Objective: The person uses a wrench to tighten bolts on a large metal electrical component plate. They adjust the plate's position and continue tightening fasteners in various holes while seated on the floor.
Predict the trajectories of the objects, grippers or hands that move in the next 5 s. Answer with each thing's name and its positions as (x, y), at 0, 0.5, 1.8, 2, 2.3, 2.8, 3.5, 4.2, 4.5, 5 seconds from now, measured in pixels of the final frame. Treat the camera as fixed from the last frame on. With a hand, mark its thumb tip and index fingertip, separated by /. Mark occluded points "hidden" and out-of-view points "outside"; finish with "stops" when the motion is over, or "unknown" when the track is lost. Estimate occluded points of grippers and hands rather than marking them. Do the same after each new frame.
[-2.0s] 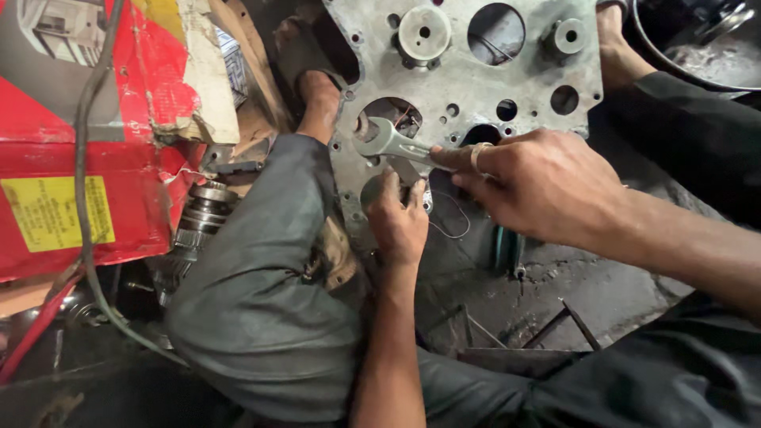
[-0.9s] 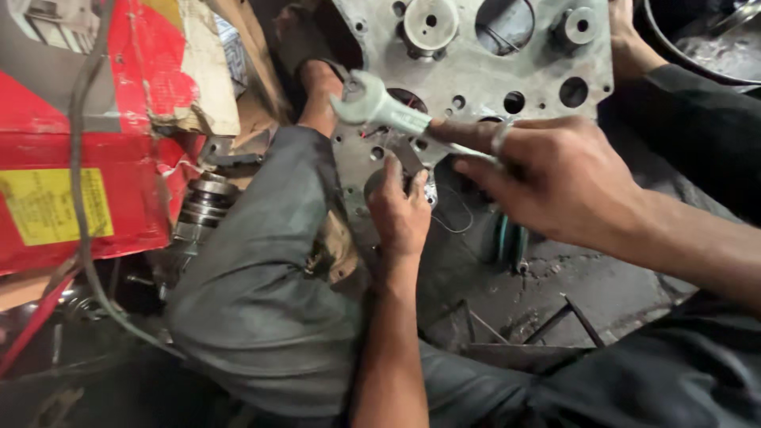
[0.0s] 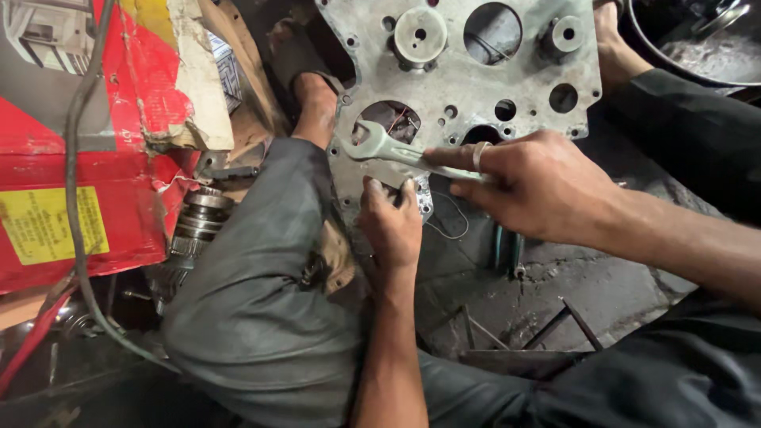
silver open-end wrench: (422, 158) (389, 181) (632, 110) (619, 100) (625, 77) (637, 63) (609, 81) (602, 89) (616, 70) (611, 86)
flat notched steel blade: (391, 194) (391, 205) (494, 94) (523, 95) (539, 104) (543, 103) (532, 107) (531, 110) (537, 105) (542, 107)
left hand: (408, 180)/(386, 173) (411, 186)/(392, 186) (513, 106)/(504, 92) (530, 112)/(522, 96) (543, 120)/(544, 94) (541, 122)/(546, 94) (532, 126)/(538, 97) (534, 126)/(535, 98) (536, 126)/(540, 98) (541, 126)/(546, 94)
right hand: (458, 192)/(424, 150) (433, 204)/(391, 175) (655, 153)/(645, 120) (639, 140)/(634, 107) (636, 123)/(628, 85) (650, 124)/(638, 80) (623, 119)/(614, 82) (620, 123)/(615, 88) (623, 111)/(612, 73) (623, 114)/(616, 79)

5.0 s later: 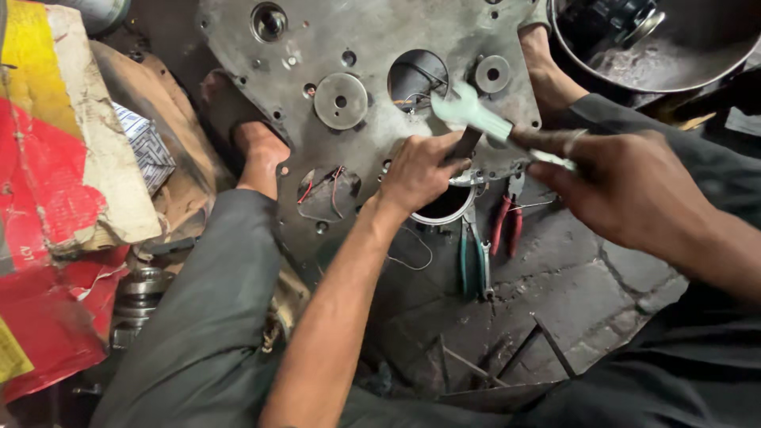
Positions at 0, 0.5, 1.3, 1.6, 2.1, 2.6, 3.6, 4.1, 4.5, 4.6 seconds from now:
silver open-end wrench: (514, 136) (513, 138) (520, 128) (514, 145) (502, 153) (497, 161) (529, 138) (537, 145) (515, 142) (517, 146)
flat notched steel blade: (465, 145) (465, 145) (464, 150) (466, 155) (457, 157) (455, 162) (462, 155) stops
left hand: (468, 163)/(467, 132) (467, 163)/(466, 134) (466, 169)/(467, 141) (466, 171)/(465, 142) (464, 168)/(461, 141) stops
right hand: (530, 166)/(519, 127) (533, 172)/(523, 136) (535, 173)/(522, 128) (535, 177)/(528, 136) (525, 189)/(514, 150) (523, 188)/(511, 149) (541, 178)/(534, 138) (559, 185)/(549, 146) (538, 181)/(525, 136) (539, 178)/(521, 135)

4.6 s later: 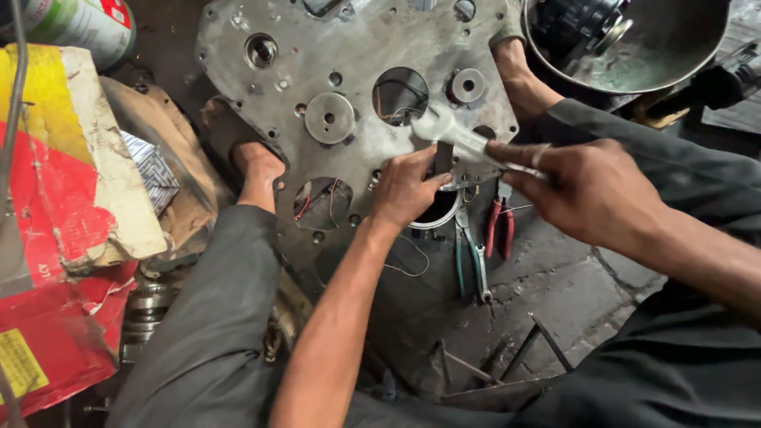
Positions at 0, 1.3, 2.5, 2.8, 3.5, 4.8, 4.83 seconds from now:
silver open-end wrench: (487, 150) (486, 144) (493, 148) (487, 133) (485, 143) (477, 146) (476, 147)
flat notched steel blade: (442, 160) (445, 156) (426, 154) (434, 153) (428, 152) (443, 157) (442, 159)
right hand: (510, 178)/(491, 139) (504, 177)/(488, 139) (519, 179)/(507, 147) (511, 177)/(493, 139) (499, 178)/(487, 144) (498, 171)/(479, 136) (498, 171)/(480, 136)

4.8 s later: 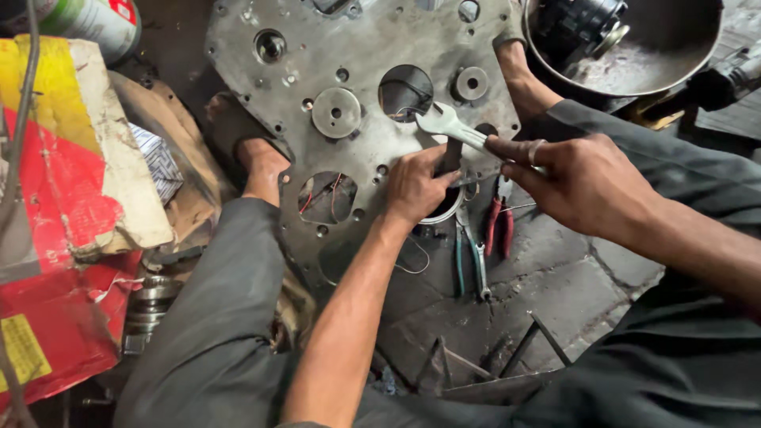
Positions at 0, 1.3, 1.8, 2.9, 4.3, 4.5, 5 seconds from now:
silver open-end wrench: (487, 144) (502, 122) (490, 148) (500, 151) (507, 124) (507, 145) (509, 139)
left hand: (456, 176)/(452, 152) (459, 172)/(454, 148) (467, 176)/(460, 149) (466, 179)/(461, 155) (469, 172)/(469, 146) (471, 169)/(470, 144) (466, 173)/(465, 147)
right hand: (509, 168)/(491, 134) (520, 151)/(506, 113) (517, 173)/(505, 141) (520, 181)/(504, 142) (534, 170)/(520, 128) (525, 178)/(511, 136) (528, 177)/(516, 138)

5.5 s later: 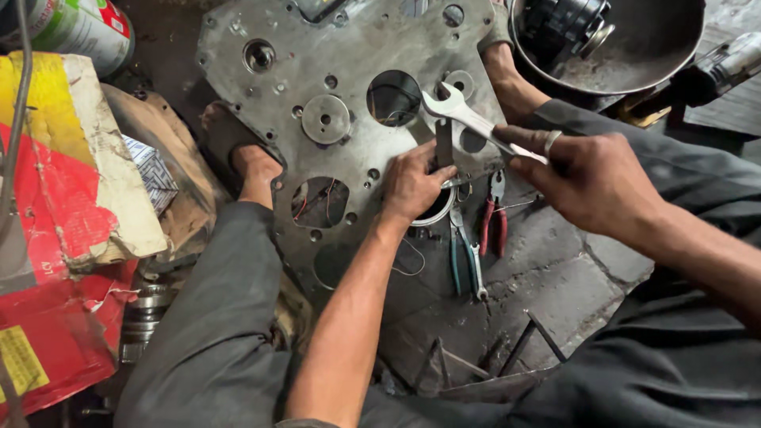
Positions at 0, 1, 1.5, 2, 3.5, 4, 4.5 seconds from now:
silver open-end wrench: (495, 132) (486, 120) (482, 118) (486, 126) (485, 128) (478, 137) (491, 138)
right hand: (515, 169)/(501, 128) (503, 156)/(488, 117) (499, 164)/(483, 126) (505, 167)/(486, 128) (508, 164)/(492, 125) (501, 165)/(479, 124) (518, 156)/(515, 129)

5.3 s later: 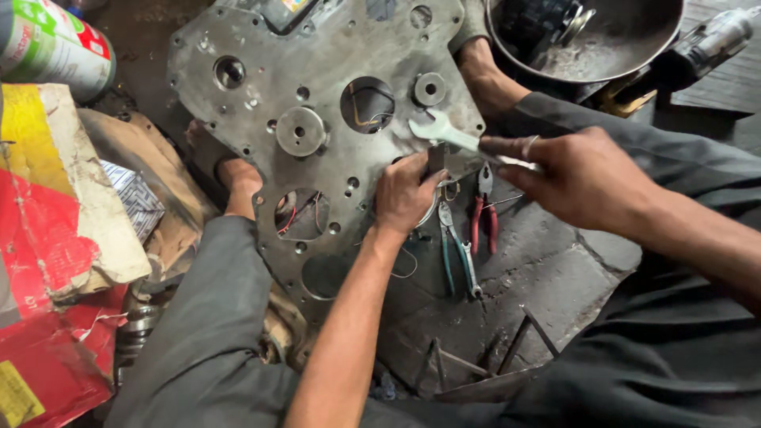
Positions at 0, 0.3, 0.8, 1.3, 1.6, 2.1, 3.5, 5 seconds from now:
silver open-end wrench: (480, 145) (472, 145) (478, 135) (510, 149) (509, 152) (493, 126) (470, 125) (471, 122)
flat notched steel blade: (435, 159) (430, 158) (428, 149) (409, 143) (419, 149) (427, 139) (432, 146) (433, 146)
left hand: (446, 171)/(440, 153) (445, 170)/(439, 151) (440, 169)/(438, 150) (438, 175)/(436, 150) (441, 175)/(437, 148) (439, 163)/(432, 149) (442, 165)/(426, 142) (446, 165)/(434, 140)
right hand: (511, 172)/(495, 134) (502, 175)/(484, 141) (514, 171)/(493, 132) (535, 183)/(519, 148) (528, 186)/(512, 147) (517, 164)/(499, 123) (498, 148)/(476, 113) (498, 149)/(481, 116)

